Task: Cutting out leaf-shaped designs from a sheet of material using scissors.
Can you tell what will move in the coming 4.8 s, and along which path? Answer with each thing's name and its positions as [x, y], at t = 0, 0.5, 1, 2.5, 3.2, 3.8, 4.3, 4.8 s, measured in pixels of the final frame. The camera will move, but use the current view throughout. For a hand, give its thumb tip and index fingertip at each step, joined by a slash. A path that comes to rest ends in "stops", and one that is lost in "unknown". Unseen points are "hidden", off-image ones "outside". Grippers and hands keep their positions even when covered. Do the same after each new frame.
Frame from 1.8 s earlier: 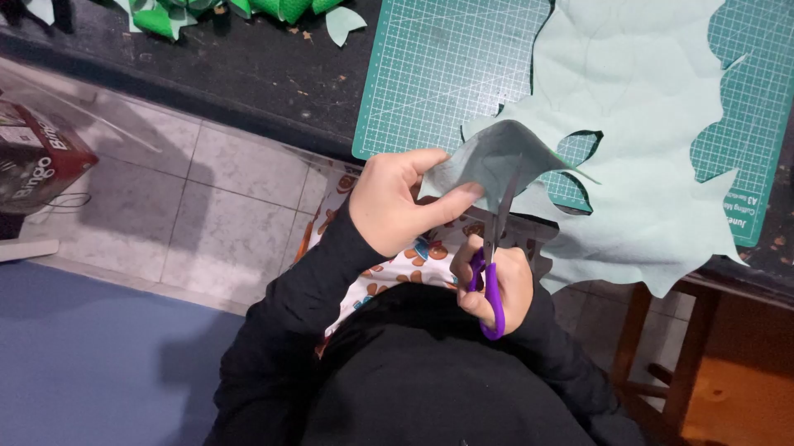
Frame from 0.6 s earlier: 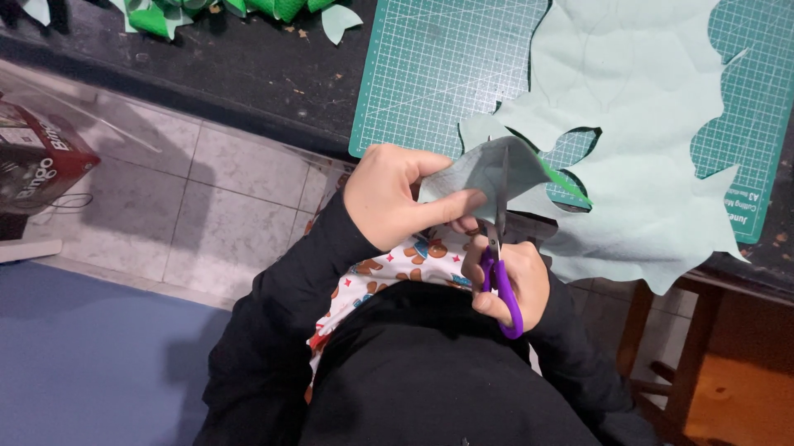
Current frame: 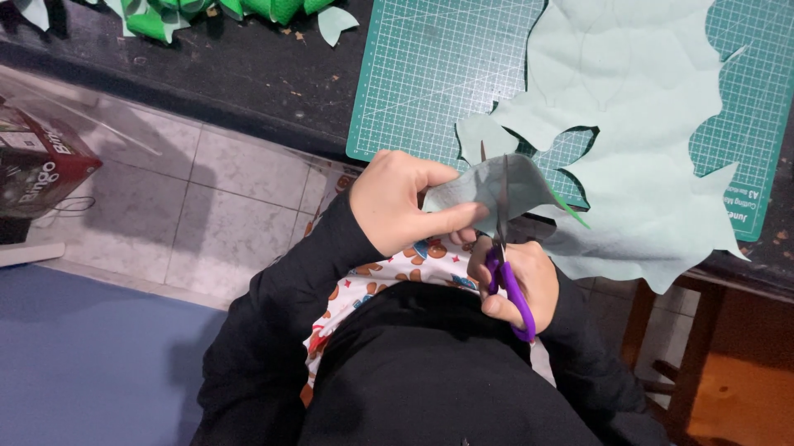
small mint-green fabric cutout: [494, 188] [494, 195] [495, 208] [488, 219] [505, 210] [510, 207] [512, 209] [515, 211]
left hand: [476, 211]/[467, 221] [477, 207]/[458, 211] [483, 219]/[469, 232] [483, 229]/[467, 239] [483, 202]/[473, 201] [488, 225]/[471, 226] [489, 211]/[478, 209] [488, 219]/[482, 219]
right hand: [483, 301]/[495, 285] [489, 309]/[506, 290] [500, 313]/[507, 285] [502, 314]/[522, 288] [503, 309]/[519, 288] [479, 305]/[478, 288] [476, 301]/[477, 286] [472, 309]/[464, 282]

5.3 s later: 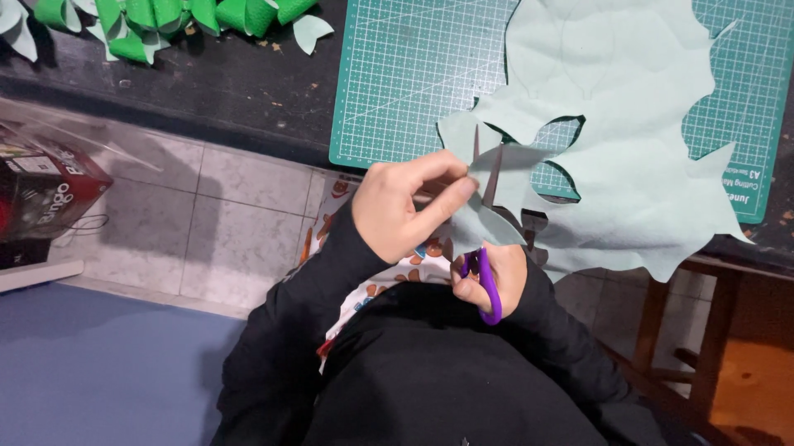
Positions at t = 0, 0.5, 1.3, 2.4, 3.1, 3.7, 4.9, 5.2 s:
purple-handled scissors: [483, 238] [488, 239] [485, 237] [499, 239] [498, 238] [496, 239] [493, 247] [490, 245]
small mint-green fabric cutout: [494, 195] [502, 197] [505, 181] [502, 194] [497, 185] [494, 193] [483, 206] [479, 215]
left hand: [469, 187]/[466, 187] [474, 199]/[473, 196] [474, 197]/[468, 201] [487, 206]/[480, 204] [480, 202]/[486, 190] [479, 203]/[482, 190] [474, 207]/[479, 200] [478, 204]/[479, 208]
right hand: [451, 290]/[461, 281] [463, 297]/[455, 258] [454, 282]/[463, 265] [493, 304]/[450, 273] [506, 299]/[468, 280] [486, 301]/[467, 286] [478, 311]/[467, 292] [474, 307]/[465, 287]

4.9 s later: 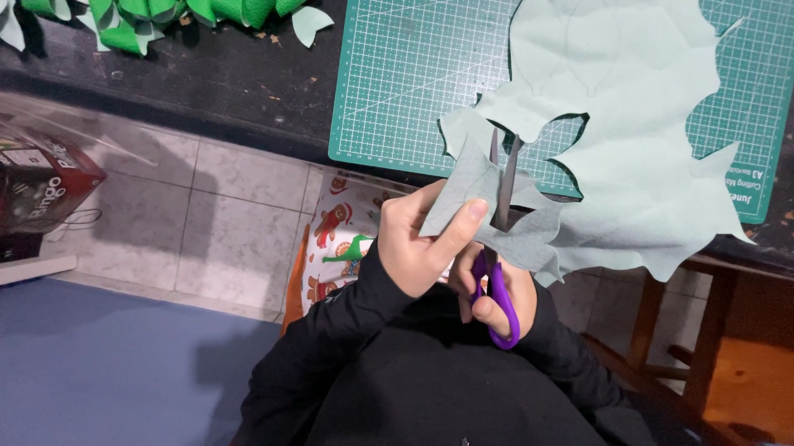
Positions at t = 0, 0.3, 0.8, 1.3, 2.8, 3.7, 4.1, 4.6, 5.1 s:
small mint-green fabric cutout: [486, 204] [481, 213] [479, 217] [475, 220] [471, 223] [451, 174] [453, 182] stops
left hand: [477, 206]/[481, 199] [481, 203]/[482, 207] [483, 211]/[491, 217] [480, 212]/[498, 194] [476, 218]/[500, 212] [446, 194]/[444, 189] [445, 203]/[442, 206] [444, 201]/[431, 211] [444, 197]/[429, 207]
right hand: [480, 311]/[469, 290] [476, 307]/[466, 286] [491, 315]/[464, 287] [481, 314]/[479, 295] [482, 317]/[456, 276] [459, 299]/[475, 288] [478, 303]/[488, 284] [489, 316]/[498, 278] [488, 314]/[501, 280]

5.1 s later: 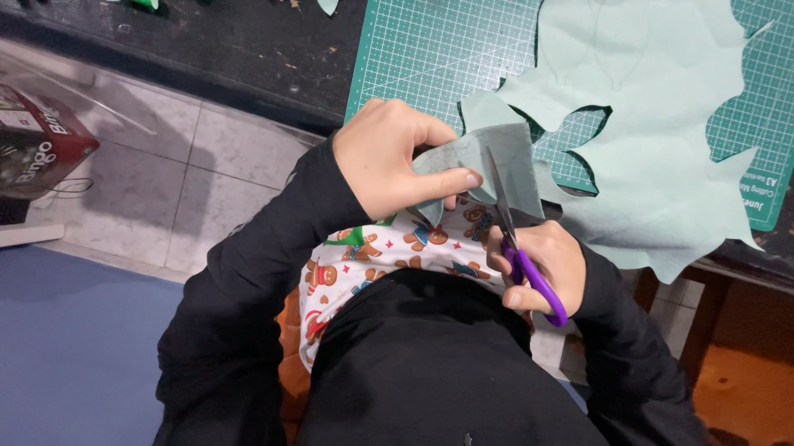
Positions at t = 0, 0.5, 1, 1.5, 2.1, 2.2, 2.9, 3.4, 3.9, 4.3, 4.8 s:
left hand: [473, 179]/[453, 189] [470, 170]/[478, 179] [491, 183]/[486, 180] [502, 193]/[489, 189] [505, 196]/[498, 187] [503, 196]/[497, 184] [502, 201]/[494, 189] [505, 188]/[496, 176] [505, 192]/[498, 181] [502, 196]/[495, 184] [496, 200]/[492, 188]
right hand: [502, 304]/[513, 271] [506, 297]/[517, 272] [489, 296]/[499, 272] [493, 300]/[479, 263] [487, 297]/[472, 266] [488, 299]/[475, 270] [499, 294]/[484, 270] [492, 296]/[484, 271] [503, 298]/[486, 267] [499, 295]/[501, 275] [504, 306]/[515, 280]

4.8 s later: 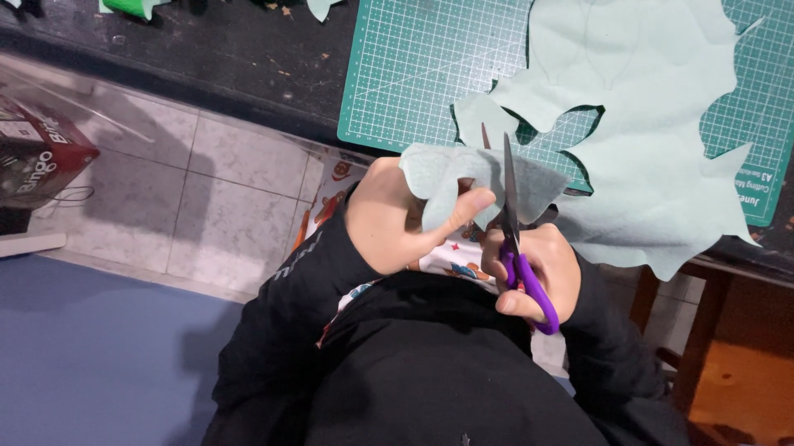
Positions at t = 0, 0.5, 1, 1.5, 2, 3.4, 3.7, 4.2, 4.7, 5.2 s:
purple-handled scissors: [512, 242] [512, 244] [511, 244] [502, 232] [502, 227] [501, 230] [504, 231] [508, 237] [513, 237] [514, 231]
small mint-green fabric cutout: [471, 173] [469, 169] [468, 175] [479, 180] [492, 193] [486, 217] [483, 219] [475, 229] [474, 236] [475, 229]
left hand: [486, 200]/[482, 188] [484, 202]/[474, 192] [448, 195]/[401, 45] [485, 180]/[477, 168] [491, 184]/[481, 187] [489, 185]/[474, 200] [493, 187]/[470, 201] [488, 192]/[469, 202] [488, 196]/[474, 207] [491, 194]/[473, 207]
right hand: [498, 305]/[510, 279] [496, 307]/[515, 280] [497, 304]/[520, 280] [487, 293]/[494, 274] [489, 298]/[452, 266] [488, 294]/[457, 265] [507, 301]/[455, 213] [503, 303]/[492, 281] [508, 304]/[505, 281] [506, 300]/[513, 280]

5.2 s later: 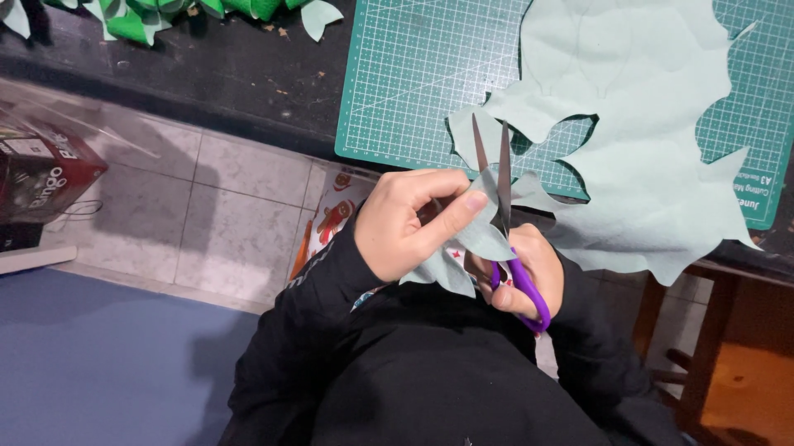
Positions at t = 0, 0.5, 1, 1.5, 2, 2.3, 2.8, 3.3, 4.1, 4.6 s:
purple-handled scissors: [505, 235] [493, 206] [489, 189] [519, 220] [559, 208] [547, 212] [617, 246] [633, 245] [622, 237] [545, 211]
small mint-green fabric cutout: [465, 235] [466, 210] [460, 196] [438, 281] [432, 218] [439, 228] [493, 229] [507, 220] [500, 218] [435, 212]
pointed green and mint fabric scrap: hidden hidden hidden [438, 102] [438, 102] [438, 102] [438, 102] [386, 96] [303, 137] hidden
left hand: [479, 201]/[463, 214] [481, 172]/[466, 186] [470, 159]/[457, 174] [468, 278]/[456, 262] [355, 213]/[432, 220] [456, 261]/[460, 218] [434, 160]/[422, 130] [369, 111]/[369, 113] [294, 151]/[299, 150] [470, 327]/[453, 284]
right hand: [499, 304]/[507, 284] [458, 269]/[446, 232] [449, 236]/[445, 231] [472, 252]/[475, 233] [495, 234]/[493, 238] [491, 225]/[490, 225] [560, 259]/[555, 253] [578, 252]/[569, 246] [567, 247]/[561, 242] [507, 232]/[497, 230]

